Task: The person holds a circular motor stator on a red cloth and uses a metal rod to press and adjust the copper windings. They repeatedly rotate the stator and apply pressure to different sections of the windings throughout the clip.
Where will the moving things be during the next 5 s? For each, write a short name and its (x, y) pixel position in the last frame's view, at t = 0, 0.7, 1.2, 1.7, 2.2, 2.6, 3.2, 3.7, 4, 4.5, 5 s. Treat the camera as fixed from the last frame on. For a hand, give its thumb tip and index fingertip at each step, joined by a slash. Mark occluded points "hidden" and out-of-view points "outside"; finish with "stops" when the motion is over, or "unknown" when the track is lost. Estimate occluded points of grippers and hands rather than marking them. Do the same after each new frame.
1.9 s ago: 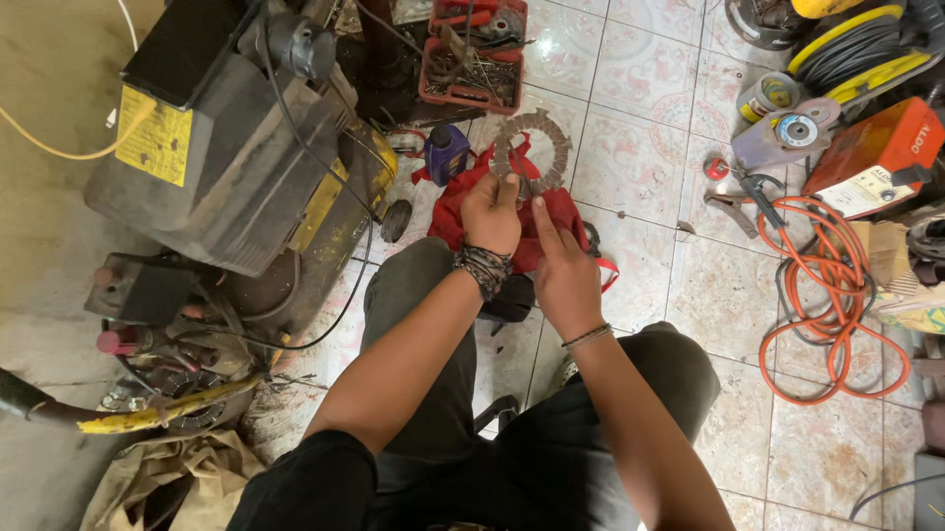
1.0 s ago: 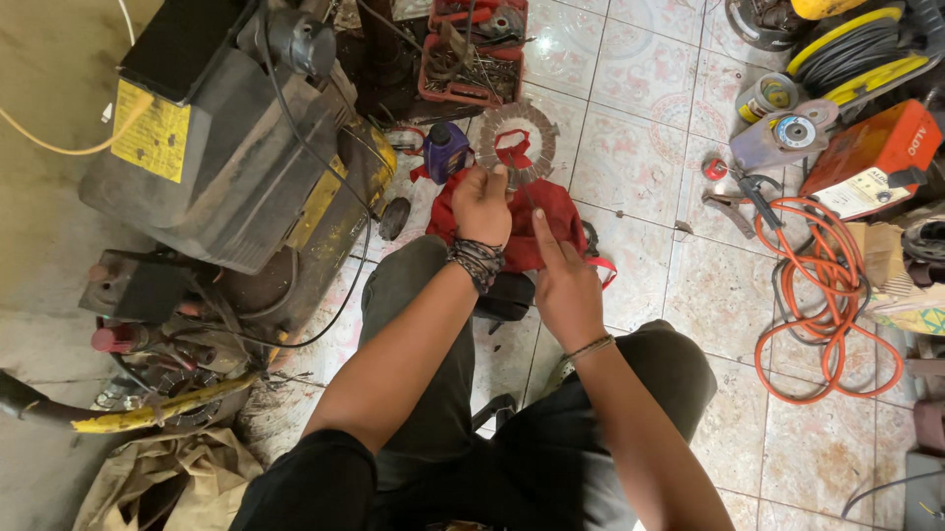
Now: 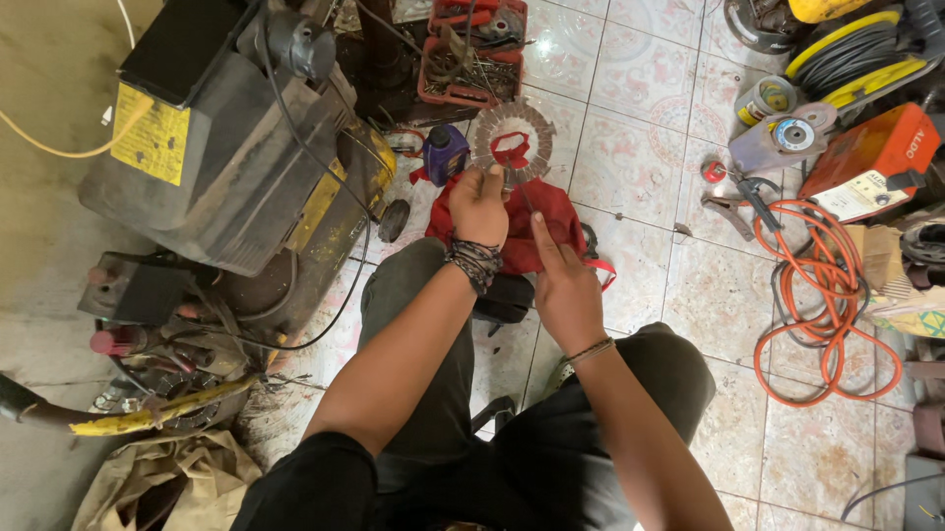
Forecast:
toothed metal ring (stator / clutch plate): (512, 142) (525, 147) (533, 152) (525, 147) (534, 152) (513, 144) (532, 155) (518, 147) (517, 145) (487, 130) (547, 141)
thin metal hacksaw blade: (543, 235) (549, 231) (549, 227) (547, 231) (549, 225) (546, 235) (546, 226) (546, 234) (546, 231) (545, 231) (566, 226)
left hand: (493, 170)/(504, 186) (502, 179)/(510, 197) (510, 180)/(518, 200) (504, 179)/(512, 197) (507, 179)/(518, 201) (499, 174)/(510, 192) (507, 183)/(516, 201) (494, 176)/(505, 191) (492, 171)/(504, 188) (468, 157)/(482, 174) (516, 168)/(516, 192)
right hand: (551, 268)/(536, 219) (554, 264)/(539, 215) (554, 257)/(540, 206) (553, 264)/(538, 214) (554, 256)/(539, 205) (555, 264)/(540, 215) (553, 255)/(538, 206) (551, 267)/(535, 218) (553, 264)/(536, 214) (556, 271)/(537, 223) (570, 253)/(561, 206)

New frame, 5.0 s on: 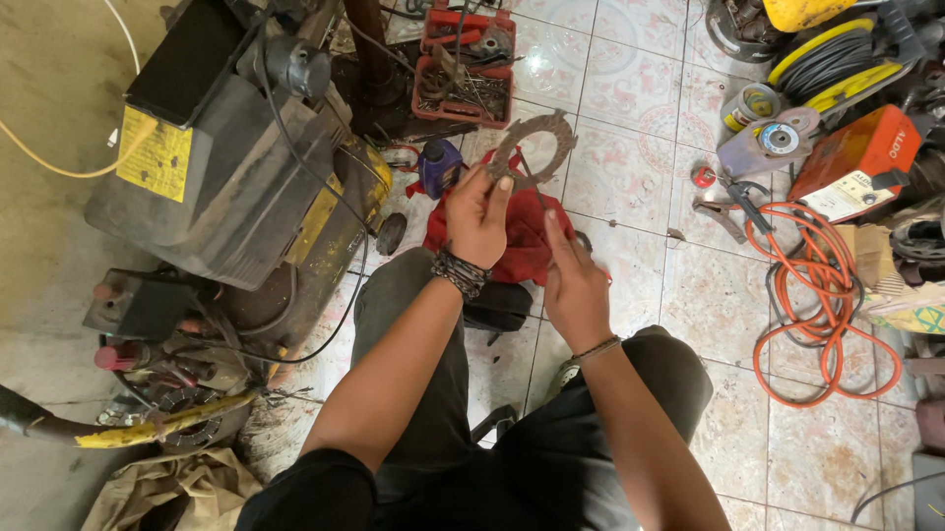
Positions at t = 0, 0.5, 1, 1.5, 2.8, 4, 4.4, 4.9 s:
toothed metal ring (stator / clutch plate): (533, 150) (511, 140) (497, 145) (500, 151) (480, 145) (512, 158) (505, 150) (519, 162)
thin metal hacksaw blade: (555, 232) (554, 233) (538, 237) (541, 239) (541, 245) (539, 241) (539, 243) (538, 233)
left hand: (504, 177)/(505, 200) (487, 174)/(492, 191) (476, 172)/(487, 188) (482, 177)/(490, 200) (462, 170)/(473, 193) (492, 184)/(501, 203) (484, 181)/(494, 203) (495, 190)/(504, 212)
right hand: (561, 258)/(549, 212) (558, 264)/(546, 220) (547, 274)/(530, 225) (547, 276)/(529, 224) (551, 283)/(533, 232) (545, 272)/(526, 224) (548, 275)/(530, 228) (547, 260)/(527, 215)

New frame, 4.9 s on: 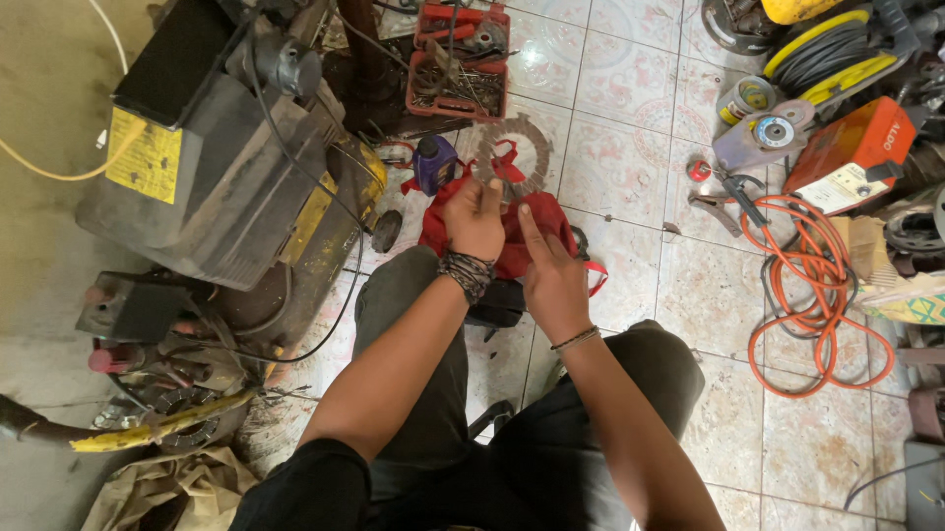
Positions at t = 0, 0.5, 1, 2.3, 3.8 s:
toothed metal ring (stator / clutch plate): (512, 156) (508, 157) (495, 148) (486, 140) (516, 158)
left hand: (489, 185)/(498, 207) (486, 185)/(492, 206) (478, 178)/(488, 194) (467, 171)/(476, 183) (493, 187)/(501, 209)

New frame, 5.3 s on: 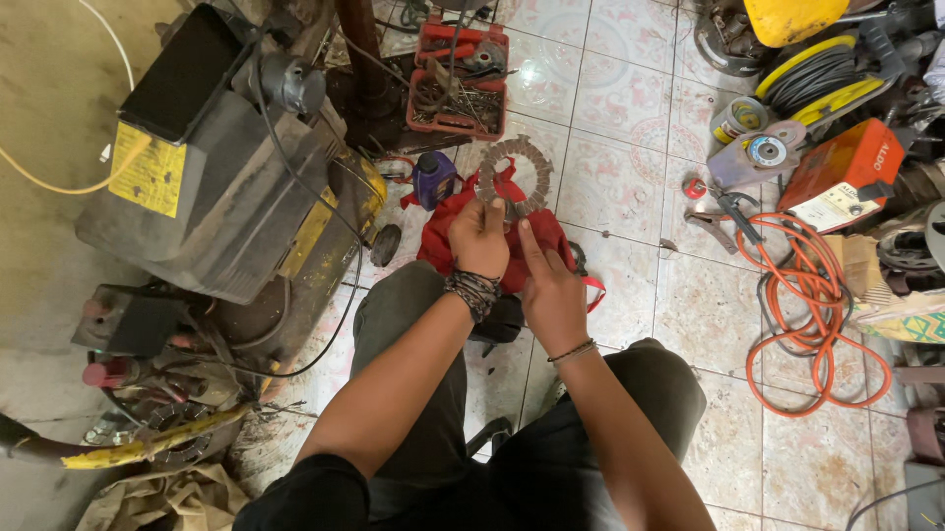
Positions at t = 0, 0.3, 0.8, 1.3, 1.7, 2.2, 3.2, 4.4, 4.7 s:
toothed metal ring (stator / clutch plate): (514, 177) (511, 171) (513, 173) (503, 166) (475, 143) (521, 163) (501, 159) (497, 159) (493, 159)
thin metal hacksaw blade: (532, 243) (530, 244) (530, 241) (533, 250) (533, 255) (553, 238) (536, 248) stops
left hand: (493, 203)/(501, 220) (485, 198)/(495, 218) (491, 201)/(499, 224) (484, 193)/(492, 212) (448, 177)/(460, 188) (491, 187)/(496, 210) (480, 188)/(488, 208) stops
right hand: (539, 268)/(522, 224) (538, 269)/(520, 225) (536, 266)/(522, 222) (539, 280)/(523, 235) (542, 288)/(524, 243) (556, 271)/(546, 225) (543, 278)/(527, 232) (544, 283)/(526, 237) (540, 281)/(521, 238)

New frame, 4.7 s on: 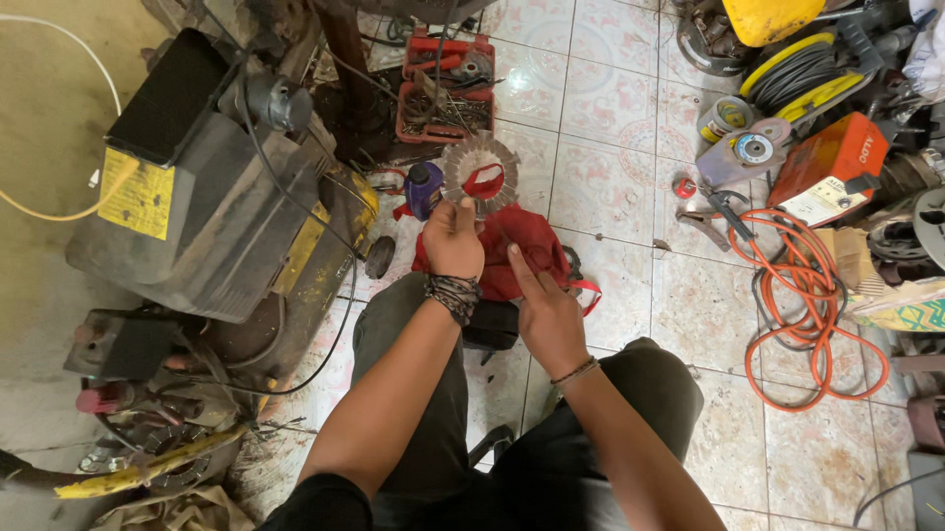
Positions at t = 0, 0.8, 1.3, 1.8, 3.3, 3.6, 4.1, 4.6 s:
toothed metal ring (stator / clutch plate): (480, 173) (493, 179) (505, 187) (476, 173) (480, 166) (503, 178) (513, 187) (497, 182)
left hand: (462, 204)/(475, 220) (474, 208)/(484, 225) (485, 215)/(493, 236) (458, 201)/(472, 218) (463, 198)/(475, 209) (483, 207)/(494, 224) (493, 216)/(501, 234) (482, 209)/(490, 231)
right hand: (532, 291)/(511, 249) (532, 284)/(511, 240) (531, 274)/(514, 230) (532, 295)/(510, 250) (537, 296)/(517, 250) (536, 280)/(518, 234) (535, 275)/(517, 230) (534, 287)/(514, 243)

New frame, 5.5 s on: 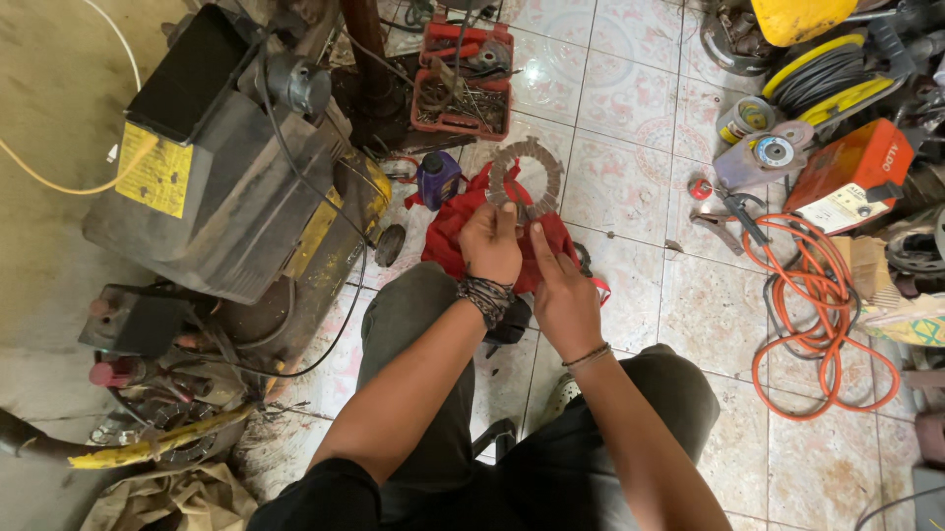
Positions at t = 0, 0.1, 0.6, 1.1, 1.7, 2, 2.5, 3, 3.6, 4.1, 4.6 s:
toothed metal ring (stator / clutch plate): (524, 178) (501, 166) (529, 187) (470, 142) (513, 162) (537, 175) (538, 203) (490, 171) (487, 175) (452, 156) (550, 231)
thin metal hacksaw blade: (543, 246) (540, 256) (541, 246) (536, 264) (555, 242) (595, 239) (602, 222) (561, 246) (556, 248) (552, 255) (597, 246)
left hand: (500, 203)/(511, 228) (483, 195)/(494, 216) (508, 208)/(517, 228) (451, 177)/(462, 197) (489, 190)/(495, 210) (525, 211)/(529, 216) (546, 230)/(546, 233) (508, 198)/(511, 198) (505, 199)/(510, 199) (473, 179)/(480, 185) (541, 249)/(543, 247)
right hand: (550, 273)/(533, 228) (548, 287)/(530, 241) (548, 278)/(533, 230) (549, 299)/(527, 253) (561, 273)/(547, 227) (587, 241)/(617, 204) (595, 230)/(614, 190) (566, 276)/(554, 231) (563, 277)/(546, 230) (562, 290)/(543, 245) (589, 252)/(628, 216)

